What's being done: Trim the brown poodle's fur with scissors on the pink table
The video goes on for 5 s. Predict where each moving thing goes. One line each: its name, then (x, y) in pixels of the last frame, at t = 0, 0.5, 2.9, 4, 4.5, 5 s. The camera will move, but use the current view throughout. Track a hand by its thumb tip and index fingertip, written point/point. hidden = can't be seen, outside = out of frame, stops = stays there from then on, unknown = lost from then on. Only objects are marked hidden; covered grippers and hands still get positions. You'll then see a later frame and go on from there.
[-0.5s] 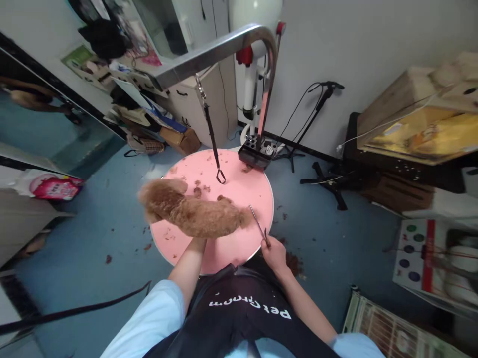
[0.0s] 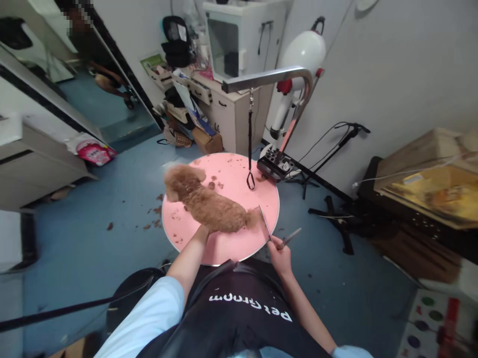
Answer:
curved steel grooming scissors: (288, 240) (264, 238) (269, 207) (246, 228) stops
metal grooming comb: (265, 223) (246, 239) hidden (259, 217) stops
right hand: (270, 241)/(267, 237) (269, 231)/(265, 232) (258, 216)/(260, 217) (235, 239)/(241, 225) (237, 245)/(241, 230) (239, 244)/(242, 231)

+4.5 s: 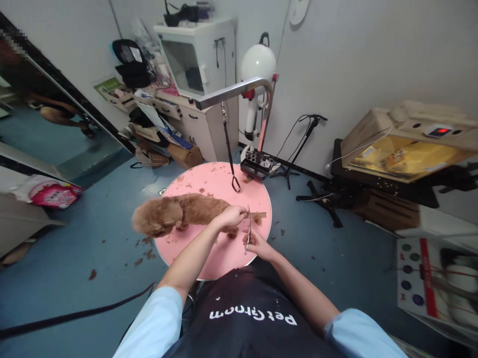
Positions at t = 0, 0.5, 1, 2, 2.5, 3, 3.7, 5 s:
brown poodle: (190, 210) (189, 212) (187, 213) (188, 213) (188, 212) (178, 215) (182, 214) (191, 211)
curved steel grooming scissors: (249, 232) (249, 232) (247, 225) (245, 224) (248, 229) (255, 218) (271, 224) (258, 236)
metal grooming comb: (257, 215) (257, 215) (257, 215) (257, 215) (257, 215) (257, 215) (278, 211) (259, 229)
right hand: (243, 249)/(243, 233) (245, 247)/(244, 234) (244, 242)/(243, 234) (242, 240)/(241, 229) (248, 245)/(243, 234) (253, 226)/(252, 224) (277, 226)/(275, 227) (264, 235)/(264, 238)

